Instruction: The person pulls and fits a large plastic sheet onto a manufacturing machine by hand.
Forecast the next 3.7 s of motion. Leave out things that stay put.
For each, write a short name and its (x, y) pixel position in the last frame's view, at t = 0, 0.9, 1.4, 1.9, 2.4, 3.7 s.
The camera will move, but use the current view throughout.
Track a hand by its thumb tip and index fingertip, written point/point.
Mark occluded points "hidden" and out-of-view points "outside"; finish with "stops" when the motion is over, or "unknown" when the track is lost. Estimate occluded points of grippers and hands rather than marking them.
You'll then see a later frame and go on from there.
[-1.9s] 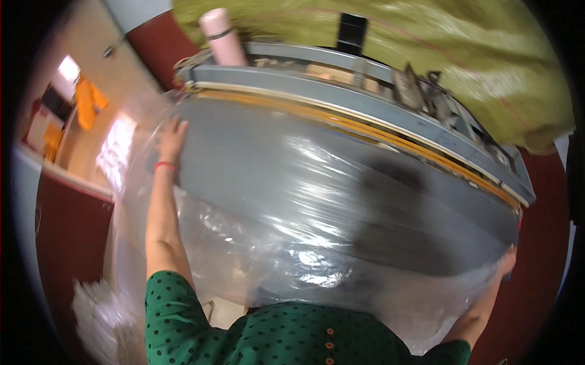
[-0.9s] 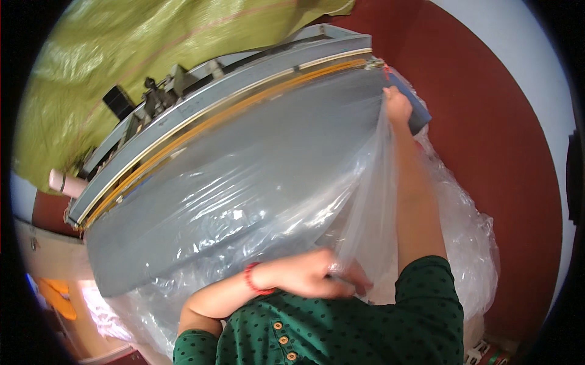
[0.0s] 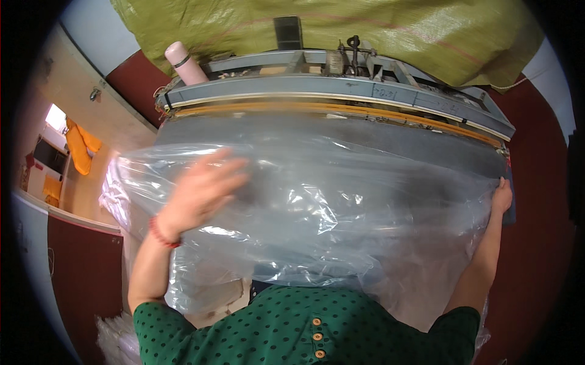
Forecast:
large clear plastic sheet: (306, 214) (318, 207) (323, 202) (332, 195) (348, 184) (303, 216)
left hand: (199, 175)/(200, 155) (238, 130)/(234, 120) (253, 129)/(250, 127) (241, 117)/(242, 120) (210, 107)/(212, 114) (178, 193)/(173, 181)
right hand: (503, 176)/(503, 183) (503, 176)/(504, 183) (516, 187)/(509, 188) (525, 186)/(520, 186) (481, 134)/(479, 138) (421, 153)/(424, 155)

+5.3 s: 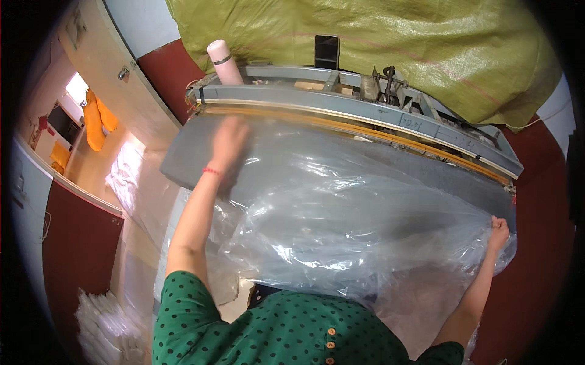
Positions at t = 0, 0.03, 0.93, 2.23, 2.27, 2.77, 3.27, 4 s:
large clear plastic sheet: (338, 214) (337, 215) (345, 235) (321, 214) (321, 218) (329, 233) (331, 227) (356, 212)
left hand: (247, 132)/(242, 122) (252, 140)/(247, 127) (222, 160)/(219, 147) (240, 150)/(247, 123) (243, 171)/(249, 142) (251, 179)/(252, 166) (260, 142)/(259, 145) (236, 107)/(241, 111)
right hand: (495, 216)/(496, 224) (495, 215)/(496, 224) (494, 213)/(496, 221) (498, 220)/(499, 228) (499, 222)/(500, 230) (502, 231)/(502, 237) (503, 231)/(502, 238) (518, 214)/(517, 216)

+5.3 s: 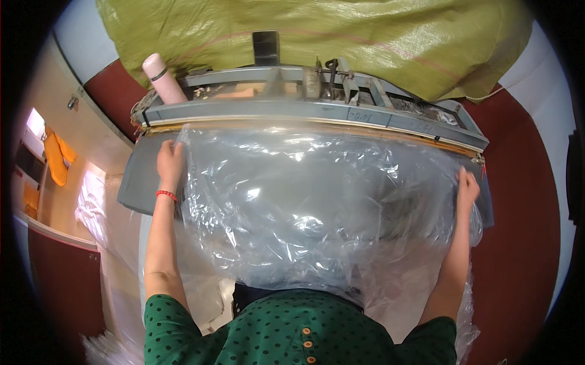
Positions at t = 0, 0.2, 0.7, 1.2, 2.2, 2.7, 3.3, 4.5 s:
large clear plastic sheet: (311, 205) (300, 215) (275, 249) (299, 224) (286, 218) (334, 228) (345, 233) (290, 222)
left hand: (176, 142)/(172, 142) (196, 151)/(196, 153) (227, 202)/(236, 206) (176, 191)/(159, 183) (146, 162)/(138, 154) (310, 306)/(324, 298) (332, 257)/(332, 249) (147, 225)/(152, 210)
right hand: (466, 171)/(463, 180) (484, 221)/(480, 225) (293, 168)/(287, 147) (490, 139)/(484, 134) (487, 201)/(488, 204) (481, 195)/(481, 200) stops

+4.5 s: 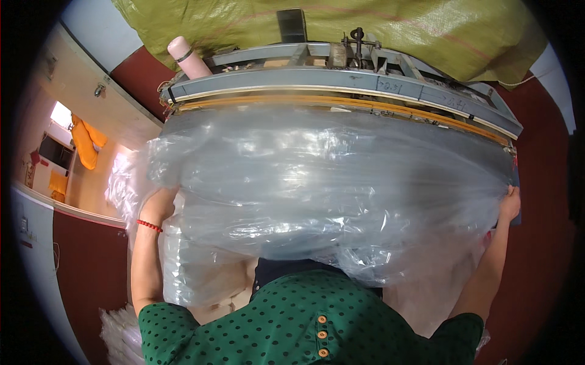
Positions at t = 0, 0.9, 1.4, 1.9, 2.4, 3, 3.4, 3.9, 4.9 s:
large clear plastic sheet: (315, 196) (334, 209) (355, 189) (357, 175) (334, 179) (319, 198) (346, 203) (341, 208) (337, 207)
left hand: (174, 198)/(179, 183) (258, 145)/(257, 139) (213, 110)/(217, 114) (213, 102)/(213, 108) (213, 110)/(212, 110) (210, 176)/(202, 157) (229, 173)/(222, 152) (280, 252)/(270, 230) (271, 238)/(273, 233)
right hand: (513, 186)/(513, 192) (535, 209)/(534, 206) (506, 157)/(505, 158) (493, 140)/(495, 142) (484, 112)/(488, 109) (425, 144)/(430, 146) (497, 182)/(501, 188) stops

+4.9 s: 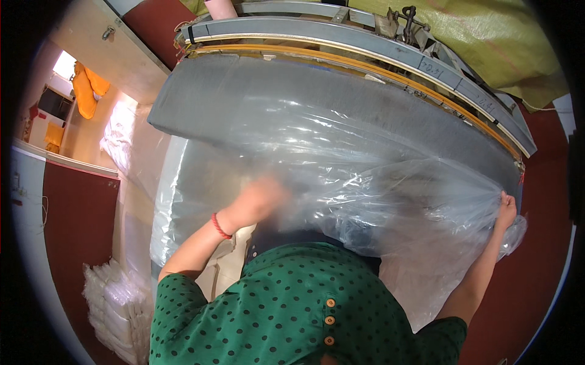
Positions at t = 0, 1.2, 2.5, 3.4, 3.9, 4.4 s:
large clear plastic sheet: (352, 178) (353, 178) (369, 147) (415, 194) (422, 250) (411, 298)
left hand: (282, 200)/(286, 195) (268, 146)/(262, 118) (237, 49)/(237, 52) (228, 148)/(230, 151) (353, 207)/(359, 201) (332, 192)/(335, 190)
right hand: (506, 193)/(507, 201) (504, 194)/(505, 202) (500, 143)/(500, 146) (477, 261)/(479, 260) (409, 264)/(409, 271) outside

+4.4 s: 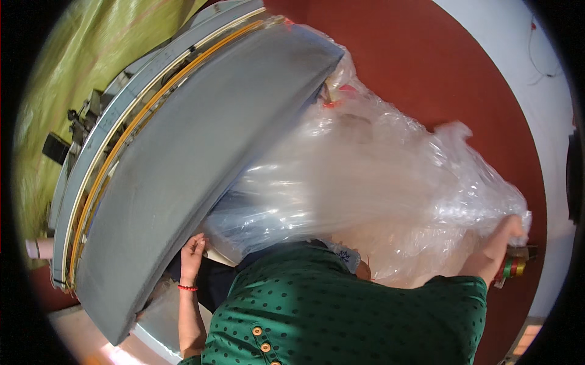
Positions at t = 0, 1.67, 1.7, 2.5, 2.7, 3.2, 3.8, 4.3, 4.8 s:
large clear plastic sheet: (366, 182) (379, 172) (378, 171) (179, 335) (181, 342) (174, 355) (163, 349) (189, 291) (156, 262)
left hand: (202, 241)/(204, 236) (176, 274)/(179, 272) (173, 282)/(177, 281) (177, 353)/(179, 354) (188, 343)/(187, 343) (202, 305)/(198, 303) (107, 293)/(108, 294) (146, 323)/(145, 316) (101, 287)/(95, 287)
right hand: (502, 199)/(505, 203) (460, 165)/(460, 164) (471, 166)/(470, 164) (273, 171)/(262, 163) (229, 222)/(217, 217) (202, 283)/(195, 283) (246, 231)/(239, 225) (376, 40)/(372, 34) (286, 91)/(282, 84)

